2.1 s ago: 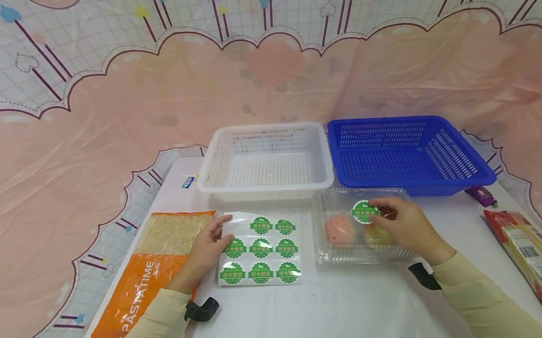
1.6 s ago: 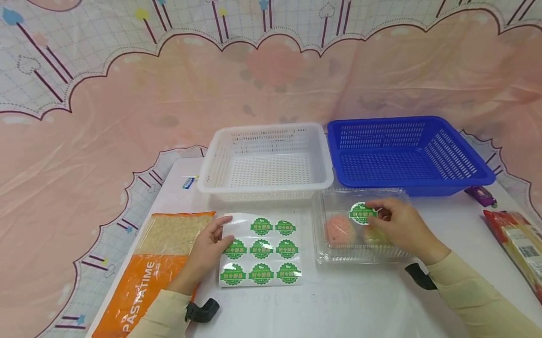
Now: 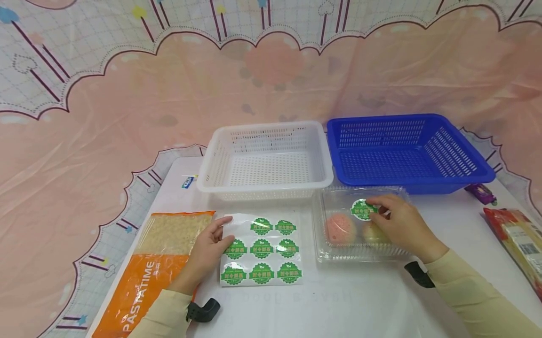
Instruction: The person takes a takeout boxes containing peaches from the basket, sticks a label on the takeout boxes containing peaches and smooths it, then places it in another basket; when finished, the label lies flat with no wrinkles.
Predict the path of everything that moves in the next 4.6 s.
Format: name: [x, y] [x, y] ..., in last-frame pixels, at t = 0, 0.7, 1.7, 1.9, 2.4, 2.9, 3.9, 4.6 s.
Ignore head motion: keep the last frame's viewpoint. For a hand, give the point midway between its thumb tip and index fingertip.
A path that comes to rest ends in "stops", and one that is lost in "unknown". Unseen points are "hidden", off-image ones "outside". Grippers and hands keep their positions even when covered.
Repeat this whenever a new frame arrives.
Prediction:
left hand: [228, 226] [230, 226] [237, 216] [244, 215] [263, 215] [281, 217] [312, 226] [318, 225]
right hand: [363, 209] [361, 209] [355, 214] [355, 216] [357, 218] [383, 210] [398, 213] [399, 213]

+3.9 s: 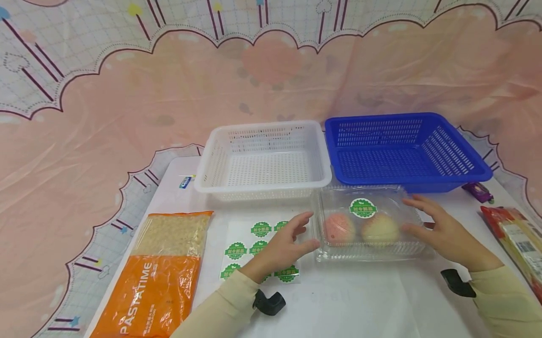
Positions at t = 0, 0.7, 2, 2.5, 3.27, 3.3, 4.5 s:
round green and white label: [362, 208] [364, 209] [369, 213] [376, 207] [386, 188] [387, 187] [400, 153]
clear takeout box of peaches: [367, 224] [368, 224] [374, 228] [382, 223] [394, 205] [395, 204] [404, 169]
left hand: [311, 226] [317, 224] [322, 232] [325, 227] [334, 211] [335, 210] [341, 186]
right hand: [397, 212] [398, 212] [407, 220] [416, 216] [432, 198] [433, 198] [446, 166]

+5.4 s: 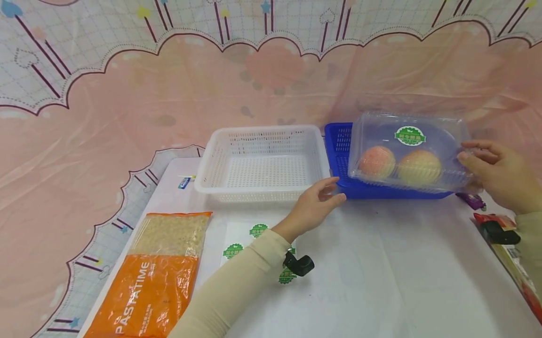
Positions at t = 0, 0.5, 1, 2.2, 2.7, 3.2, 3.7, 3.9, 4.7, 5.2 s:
round green and white label: [410, 136] [412, 129] [415, 127] [406, 142] [402, 145] [398, 145] [396, 144] [395, 145] [397, 146] [393, 145]
clear takeout box of peaches: [411, 153] [412, 144] [414, 141] [408, 153] [406, 155] [403, 156] [399, 155] [399, 156] [401, 157] [395, 156]
left hand: [337, 186] [337, 186] [339, 183] [347, 184] [347, 179] [343, 173] stops
right hand: [450, 152] [447, 144] [450, 144] [437, 150] [436, 151] [435, 148] [432, 147] [430, 150] [429, 155] [424, 154]

